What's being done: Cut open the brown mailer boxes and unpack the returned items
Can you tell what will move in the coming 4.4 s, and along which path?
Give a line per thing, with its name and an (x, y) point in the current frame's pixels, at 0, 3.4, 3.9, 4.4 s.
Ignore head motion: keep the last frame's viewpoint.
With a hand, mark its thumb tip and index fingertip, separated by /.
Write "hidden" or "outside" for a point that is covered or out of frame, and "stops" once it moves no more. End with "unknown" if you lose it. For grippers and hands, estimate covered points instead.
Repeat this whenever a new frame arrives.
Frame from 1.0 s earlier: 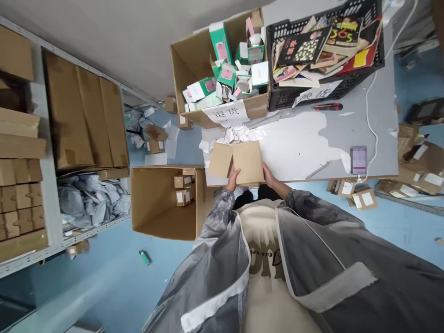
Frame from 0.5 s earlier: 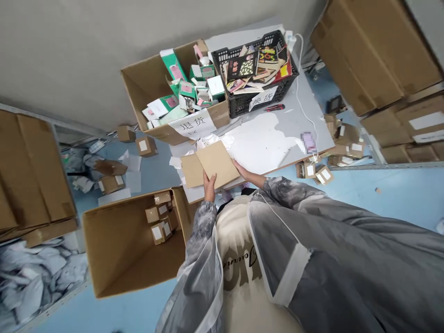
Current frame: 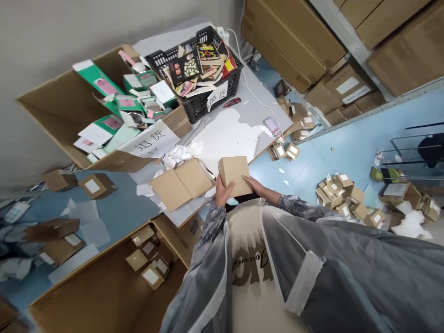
small taped brown mailer box: (234, 176) (240, 144) stops
black and yellow utility knife: (207, 170) hidden (216, 155) (242, 140)
right hand: (240, 175)/(237, 175) (245, 129)/(250, 131) (247, 139)/(250, 136) (245, 140)/(246, 140)

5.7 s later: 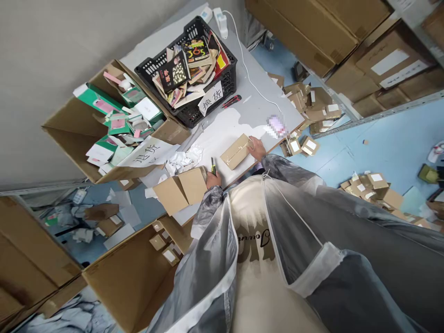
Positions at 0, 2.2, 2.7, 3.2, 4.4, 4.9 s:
small taped brown mailer box: (237, 154) (248, 151) (248, 148) hidden (248, 142) (247, 146)
black and yellow utility knife: (214, 168) (218, 167) (218, 167) (218, 167) (250, 138) (237, 161)
right hand: (245, 146)/(246, 138) (258, 140)/(254, 143) (262, 143)/(255, 139) unknown

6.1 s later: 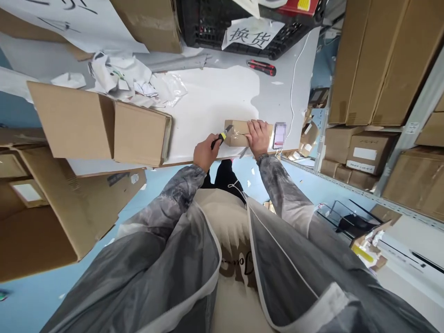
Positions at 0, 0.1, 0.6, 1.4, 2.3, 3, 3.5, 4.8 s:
small taped brown mailer box: (244, 133) (245, 133) (244, 134) (247, 136) (244, 125) (240, 125) (240, 131) (237, 138)
black and yellow utility knife: (220, 138) (220, 139) (223, 148) (220, 146) (212, 145) (215, 131) (223, 144) (209, 130)
left hand: (220, 141)/(218, 139) (220, 142)/(219, 140) (222, 153)/(221, 147) (219, 150)/(219, 145) (212, 147)/(210, 148) (216, 133)/(213, 132) (223, 147)/(220, 144) (225, 135)/(204, 126)
right hand: (243, 132)/(245, 122) (243, 131)/(245, 122) (252, 116)/(248, 118) (236, 144)/(242, 135) (254, 124)/(253, 129) (236, 129)/(242, 111) (243, 113)/(246, 116) (245, 148)/(238, 138)

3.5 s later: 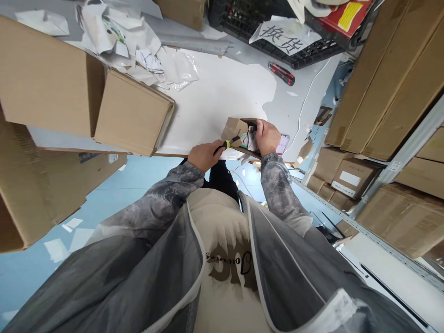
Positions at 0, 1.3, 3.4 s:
small taped brown mailer box: (245, 135) (240, 141) (250, 119)
black and yellow utility knife: (225, 145) (212, 126) hidden
left hand: (224, 148)/(221, 144) (229, 136)/(207, 121) unknown
right hand: (253, 118)/(253, 120) (246, 153)/(241, 141) (265, 126)/(261, 121)

